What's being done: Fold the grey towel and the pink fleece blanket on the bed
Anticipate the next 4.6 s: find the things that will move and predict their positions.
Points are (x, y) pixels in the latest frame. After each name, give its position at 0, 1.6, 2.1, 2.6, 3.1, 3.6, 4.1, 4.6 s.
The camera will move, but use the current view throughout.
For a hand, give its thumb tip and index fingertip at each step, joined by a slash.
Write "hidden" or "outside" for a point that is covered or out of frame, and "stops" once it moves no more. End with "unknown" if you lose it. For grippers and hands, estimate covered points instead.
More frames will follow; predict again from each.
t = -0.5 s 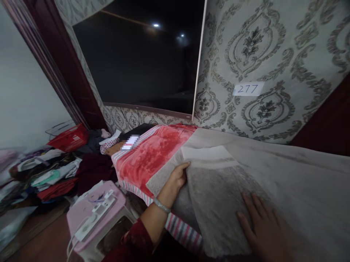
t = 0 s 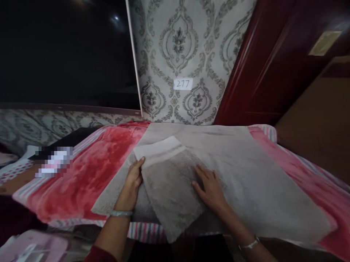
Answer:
small grey towel with white stripes: (171, 182) (175, 170) (173, 178) (175, 177) (175, 179) (176, 181) (173, 187) (173, 186)
left hand: (147, 159)/(147, 156) (140, 138)/(142, 136) (157, 153)/(157, 150) (156, 195)/(154, 182) (156, 204)/(151, 192) (151, 209)/(147, 206) (148, 210)/(144, 207) (174, 164)/(176, 159)
right hand: (195, 180)/(193, 167) (204, 132)/(203, 134) (201, 162)/(200, 155) (213, 195)/(212, 180) (220, 206)/(218, 190) (224, 214)/(217, 210) (215, 220)/(214, 220) (193, 185)/(191, 167)

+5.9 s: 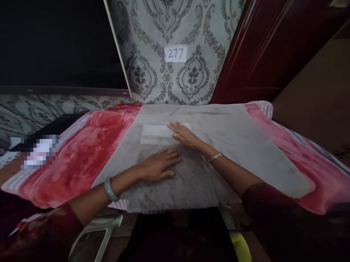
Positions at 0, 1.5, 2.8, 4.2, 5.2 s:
small grey towel with white stripes: (168, 166) (168, 166) (168, 166) (167, 166) (161, 160)
left hand: (176, 176)/(184, 160) (153, 204)/(169, 192) (187, 144)/(192, 138) (147, 139)/(141, 133) unknown
right hand: (172, 136)/(167, 128) (144, 143)/(140, 136) (189, 196)/(181, 177) (189, 141)/(187, 131) (185, 141)/(188, 125)

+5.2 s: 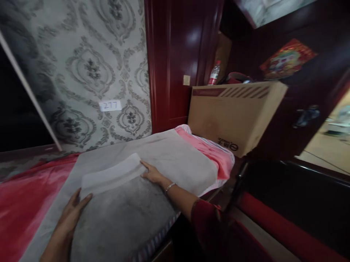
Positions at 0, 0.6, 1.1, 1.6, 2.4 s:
small grey towel with white stripes: (118, 211) (159, 159) (310, 158) outside outside
right hand: (138, 177)/(138, 161) (178, 156)/(181, 137) outside outside outside

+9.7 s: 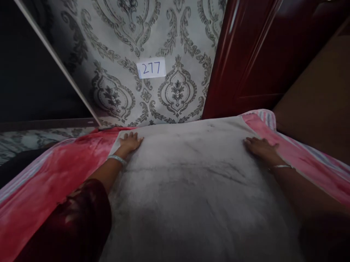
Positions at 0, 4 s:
large light grey towel: (191, 178) (180, 184)
left hand: (143, 138)/(137, 134) (108, 169)/(108, 164)
right hand: (243, 140)/(243, 139) (272, 157)/(267, 152)

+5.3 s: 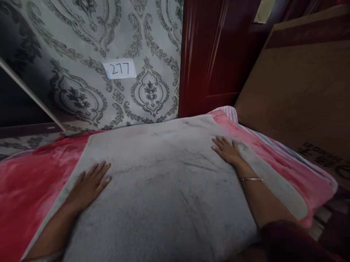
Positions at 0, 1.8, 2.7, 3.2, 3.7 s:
large light grey towel: (164, 178) (164, 178) (165, 194) (168, 194) (169, 203)
right hand: (217, 145)/(215, 138) (202, 134)/(205, 133) (278, 182)/(280, 180) unknown

